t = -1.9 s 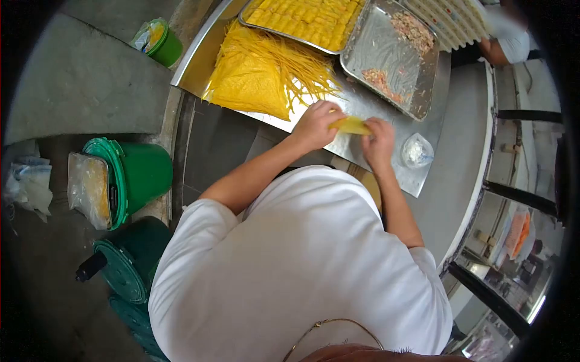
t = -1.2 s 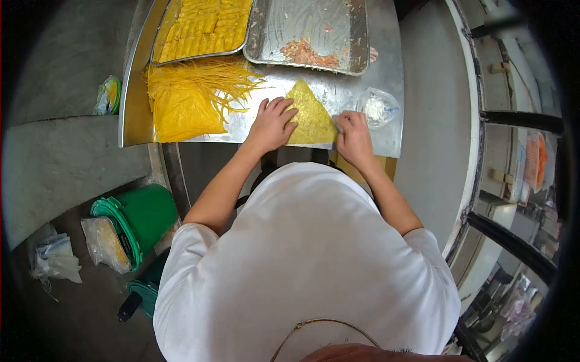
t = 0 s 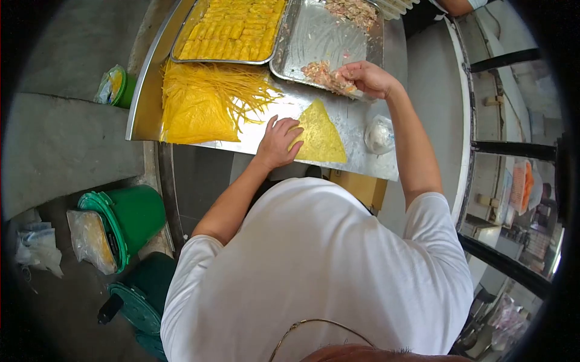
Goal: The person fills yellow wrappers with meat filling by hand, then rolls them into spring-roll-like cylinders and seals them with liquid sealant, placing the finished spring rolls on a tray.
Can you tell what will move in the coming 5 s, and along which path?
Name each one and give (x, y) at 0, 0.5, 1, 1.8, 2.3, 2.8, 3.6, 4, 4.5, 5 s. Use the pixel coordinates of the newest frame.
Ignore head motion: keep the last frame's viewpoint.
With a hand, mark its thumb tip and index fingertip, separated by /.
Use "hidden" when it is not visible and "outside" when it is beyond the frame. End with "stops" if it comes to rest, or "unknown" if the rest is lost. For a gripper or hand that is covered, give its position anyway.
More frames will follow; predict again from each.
yellow spring roll wrapper: (319, 138) (309, 125) (313, 132) (315, 134) (308, 130) (309, 130) (310, 132) stops
portion of pink meat filling: (341, 83) (308, 140) (312, 140) (312, 140) (306, 140) (307, 140) (311, 140) stops
left hand: (300, 144)/(301, 130) (291, 145)/(294, 130) (291, 144)/(293, 130) (291, 144)/(294, 130) (291, 144)/(294, 130) (291, 143)/(293, 130) (291, 143)/(293, 130) (291, 143)/(294, 131) (283, 147)/(279, 134) (284, 148)/(277, 152)
right hand: (341, 72)/(335, 77) (309, 146)/(308, 142) (336, 122)/(329, 116) (327, 88)/(326, 92) (309, 138)/(311, 136) (315, 144)/(314, 138) (326, 141)/(322, 136) (330, 141)/(327, 138) (342, 143)/(340, 135) (337, 141)/(338, 143)

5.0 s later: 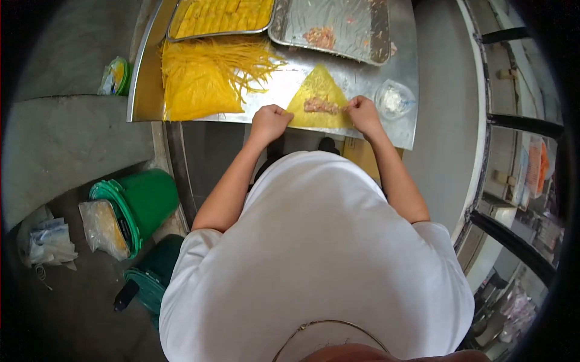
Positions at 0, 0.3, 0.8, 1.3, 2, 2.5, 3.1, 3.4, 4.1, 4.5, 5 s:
yellow spring roll wrapper: (319, 100) (320, 100) (321, 92) (318, 94) (324, 112) (326, 105) (329, 102) (330, 101) (331, 105) (331, 106) (329, 101)
left hand: (290, 116)/(283, 120) (292, 114)/(289, 116) (321, 125)/(322, 108) (308, 134)/(321, 95) (310, 126)/(321, 115) (318, 118)/(320, 107) (321, 115)/(324, 108) (323, 113)/(329, 104) (325, 116)/(328, 104) (323, 118)/(326, 105) (325, 113)/(328, 102)
right hand: (347, 107)/(348, 110) (344, 116)/(347, 118) (333, 109)/(334, 103) (325, 127)/(319, 108) (335, 132)/(326, 118) (327, 127)/(328, 119) (331, 118)/(331, 113) (335, 115)/(335, 107) (400, 109)/(393, 92) (348, 109)/(330, 93) (332, 118)/(330, 105)

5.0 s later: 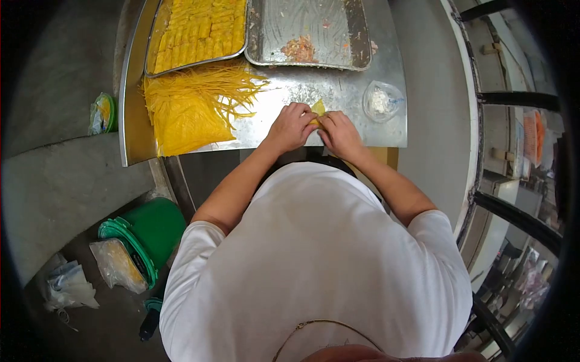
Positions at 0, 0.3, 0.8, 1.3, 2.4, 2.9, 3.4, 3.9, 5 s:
yellow spring roll wrapper: (317, 115) (318, 113) (315, 106) (311, 102) (226, 26) hidden hidden hidden hidden
yellow spring roll wrapper: hidden hidden hidden hidden hidden hidden (174, 132) (178, 139) (231, 127)
left hand: (315, 127)/(316, 116) (317, 120)/(318, 109) (300, 128)/(303, 112) (120, 135)/(109, 128) (110, 131)/(100, 130) (110, 132)/(100, 131) (111, 131)/(102, 129) (164, 156)/(152, 153) (218, 93)/(219, 95)
right hand: (322, 132)/(319, 119) (324, 123)/(324, 110) (325, 113)/(325, 94) (310, 111)/(311, 85) (217, 21)/(218, 22) (200, 23)/(204, 18) (200, 143)/(202, 138) (193, 127)/(196, 124) (225, 85)/(232, 81)

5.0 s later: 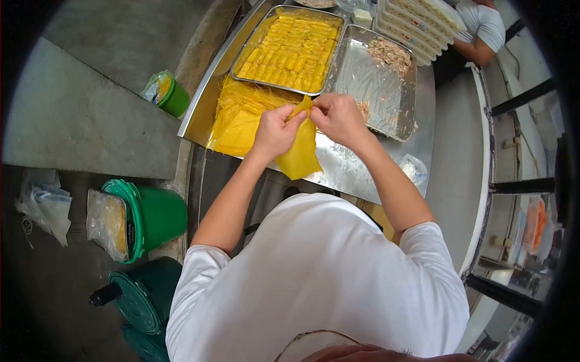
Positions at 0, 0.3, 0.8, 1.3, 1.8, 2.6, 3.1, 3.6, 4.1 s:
yellow spring roll wrapper: (300, 145) (300, 143) (255, 155) (277, 139) (337, 154) (361, 164) (361, 165) (359, 168) (355, 158)
yellow spring roll wrapper: (298, 147) (298, 145) (253, 155) (250, 142) (251, 123) stops
portion of pink meat filling: hidden hidden hidden hidden hidden (361, 115) (359, 113) (368, 127) (353, 166)
left hand: (305, 114)/(302, 116) (296, 117)/(294, 122) (232, 131)/(239, 125) (236, 125)/(237, 129) (255, 106)/(245, 93) (332, 174)/(335, 167) stops
right hand: (313, 110)/(317, 110) (326, 100)/(329, 104) (316, 96)/(319, 95) (282, 123)/(284, 128) (354, 152)/(352, 154) (367, 105)/(364, 98) (358, 120)/(361, 121) (367, 128)/(362, 129) (358, 168)/(358, 168)

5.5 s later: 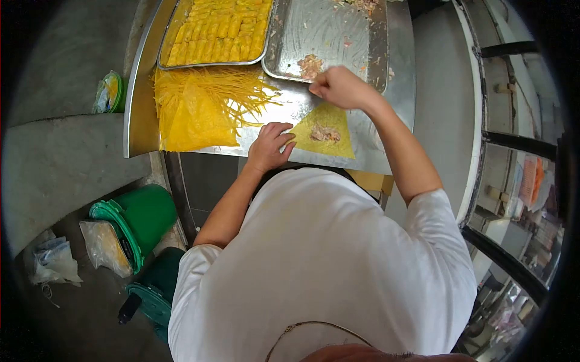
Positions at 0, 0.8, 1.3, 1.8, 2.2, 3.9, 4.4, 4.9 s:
left hand: (292, 143)/(293, 138) (292, 145)/(292, 137) (294, 143)/(294, 133) (295, 133)/(292, 121) (294, 133)/(292, 122) (293, 134)/(292, 124) (302, 135)/(298, 130) (301, 141)/(294, 140)
right hand: (320, 93)/(316, 93) (321, 139)/(324, 131) (358, 133)/(358, 122) (358, 79)/(352, 72) (336, 83)/(331, 84) (346, 66)/(350, 60) (348, 147)/(351, 146) (339, 149)/(343, 153)

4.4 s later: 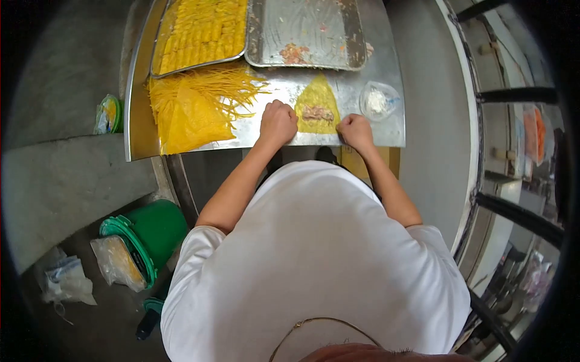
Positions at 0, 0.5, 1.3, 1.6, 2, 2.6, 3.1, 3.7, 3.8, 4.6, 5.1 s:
yellow spring roll wrapper: (317, 108) (315, 108) (316, 100) (315, 103) (318, 114) (322, 121) (323, 118) (323, 114) (321, 115) (327, 117) (325, 119)
left hand: (294, 118)/(290, 114) (294, 124)/(288, 125) (316, 131)/(317, 116) (314, 136)/(320, 103) (307, 152)/(322, 114) (315, 135)/(317, 128) (318, 136)/(320, 126) (317, 131)/(318, 121) (316, 131)/(318, 120) (319, 127)/(324, 116) (319, 131)/(323, 119)
right hand: (342, 124)/(345, 123) (333, 128)/(338, 131) (324, 123)/(324, 116) (322, 129)/(322, 120) (335, 147)/(329, 117) (326, 141)/(324, 128) (327, 135)/(327, 132) (323, 132)/(324, 123) (323, 131)/(325, 122) (356, 116)/(356, 105) (382, 114)/(373, 95)

